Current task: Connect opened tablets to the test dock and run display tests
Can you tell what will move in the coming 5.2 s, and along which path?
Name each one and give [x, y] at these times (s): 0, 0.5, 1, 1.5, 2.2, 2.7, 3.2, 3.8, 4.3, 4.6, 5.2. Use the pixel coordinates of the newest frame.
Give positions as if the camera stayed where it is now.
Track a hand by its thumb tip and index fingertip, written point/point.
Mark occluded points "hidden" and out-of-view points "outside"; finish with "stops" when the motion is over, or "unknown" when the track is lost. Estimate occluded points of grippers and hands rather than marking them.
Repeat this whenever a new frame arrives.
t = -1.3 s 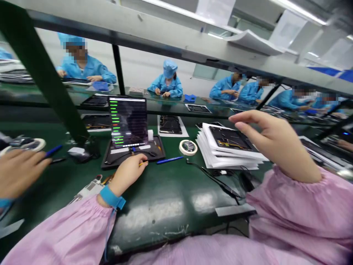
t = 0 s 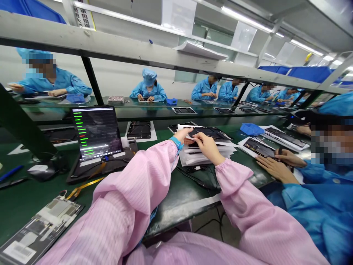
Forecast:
opened tablet on white foam sheet: [192, 144] [196, 144] [180, 153] [143, 194] [138, 198] stops
opened tablet on white foam sheet: [208, 133] [206, 129] [203, 133] [199, 136] stops
orange flex ribbon cable: [85, 185] [85, 185] [94, 174] [99, 166] [106, 192] [107, 194] [108, 194] [109, 192] [102, 192] [102, 192] hidden
left hand: [194, 128]/[193, 132] [196, 130]/[195, 129] [148, 147]/[150, 149] [103, 169]/[105, 169] [115, 189]/[120, 190] [115, 193]/[121, 193] [115, 193]/[121, 194] [118, 191]/[121, 193] [101, 148]/[99, 136] [118, 152]/[117, 146] [141, 170]/[139, 171]
right hand: [196, 139]/[194, 139] [194, 147]/[195, 140] unknown

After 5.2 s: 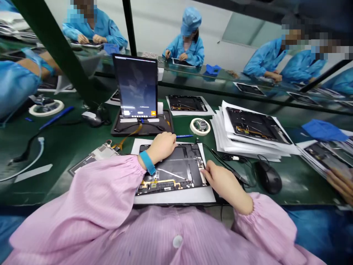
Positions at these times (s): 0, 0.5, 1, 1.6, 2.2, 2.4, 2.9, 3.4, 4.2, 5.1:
black test cable with adapter: [221, 160] [213, 153] [213, 171] [209, 171] [210, 170] [211, 170] [210, 173] [209, 171] [207, 168] [207, 167]
left hand: [176, 144]/[173, 144] [178, 146]/[173, 146] [183, 150]/[174, 152] [182, 148]/[173, 151] [184, 147]/[174, 149] [183, 149]/[173, 151] [182, 150]/[173, 151] [183, 149]/[174, 151] [127, 110]/[122, 105] [139, 112]/[142, 101]
right hand: [203, 170]/[208, 173] [216, 156]/[213, 156] [214, 170]/[212, 170] [209, 172]/[207, 171] [209, 174]/[205, 171] [209, 175]/[205, 167] [214, 174]/[207, 171] [211, 174]/[205, 170] [207, 172]/[204, 167] [207, 172]/[205, 167]

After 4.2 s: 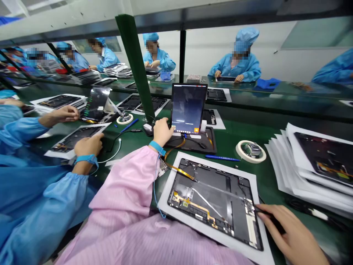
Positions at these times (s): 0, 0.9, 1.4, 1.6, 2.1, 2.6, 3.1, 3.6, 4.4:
black test cable with adapter: [259, 210] [260, 209] [260, 208] [262, 210] [258, 209] [258, 209] [263, 207] [263, 197] [254, 174]
left hand: [175, 127]/[171, 122] [186, 130]/[189, 121] [200, 134]/[202, 124] [224, 163]/[220, 162] [191, 126]/[191, 115] [191, 126]/[191, 115] [232, 172]/[225, 170] [226, 172]/[218, 173] [226, 173]/[217, 173]
right hand: [262, 217]/[257, 208] [262, 217]/[257, 207] [262, 216]/[256, 206] [263, 218]/[256, 208] [259, 214]/[254, 208] [259, 213]/[254, 208] [264, 212]/[256, 209] [268, 208]/[259, 188] [266, 180]/[255, 169]

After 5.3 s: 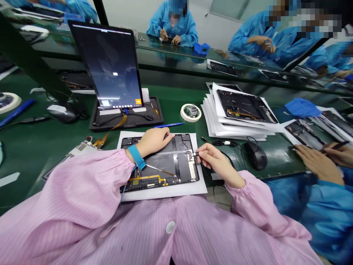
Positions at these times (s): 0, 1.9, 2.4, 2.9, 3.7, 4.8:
thin black USB cable: [200, 153] [197, 152] [197, 152] [197, 152] [202, 152] [200, 143]

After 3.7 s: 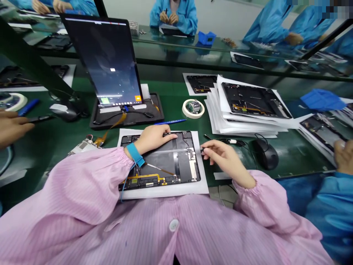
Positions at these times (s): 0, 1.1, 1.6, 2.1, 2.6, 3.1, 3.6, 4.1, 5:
orange flex ribbon cable: hidden hidden hidden hidden hidden [116, 154] [116, 154] [138, 155] [133, 152]
thin black USB cable: [203, 152] [200, 142] [200, 142] [200, 142] hidden hidden hidden hidden hidden
blue pen: [172, 121] [172, 121] [172, 121] [172, 121] [172, 121] [167, 121] [228, 141] [211, 145] [176, 117]
left hand: [177, 136]/[168, 136] [179, 135]/[170, 134] [179, 134]/[170, 132] [179, 134]/[170, 133] [178, 135]/[170, 133] [122, 93]/[123, 91] [107, 100]/[98, 97] [145, 158]/[140, 150] [139, 150]/[141, 153]

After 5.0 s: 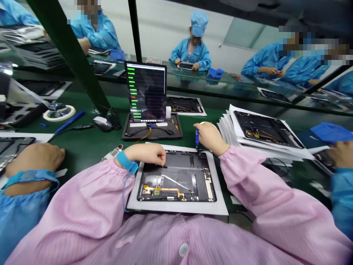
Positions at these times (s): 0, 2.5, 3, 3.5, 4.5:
opened tablet on white foam sheet: [176, 175] hidden hidden [215, 84] [215, 84]
opened tablet on white foam sheet: [185, 105] [185, 105] [185, 105] [168, 100] [216, 162]
orange flex ribbon cable: [162, 166] [139, 120] [151, 130] [126, 145] [152, 129]
blue pen: [197, 138] hidden [176, 134] stops
left hand: [162, 164]/[162, 167] [138, 106]/[148, 116] [157, 118]/[159, 127] [166, 130]/[165, 134] [157, 125]/[159, 131]

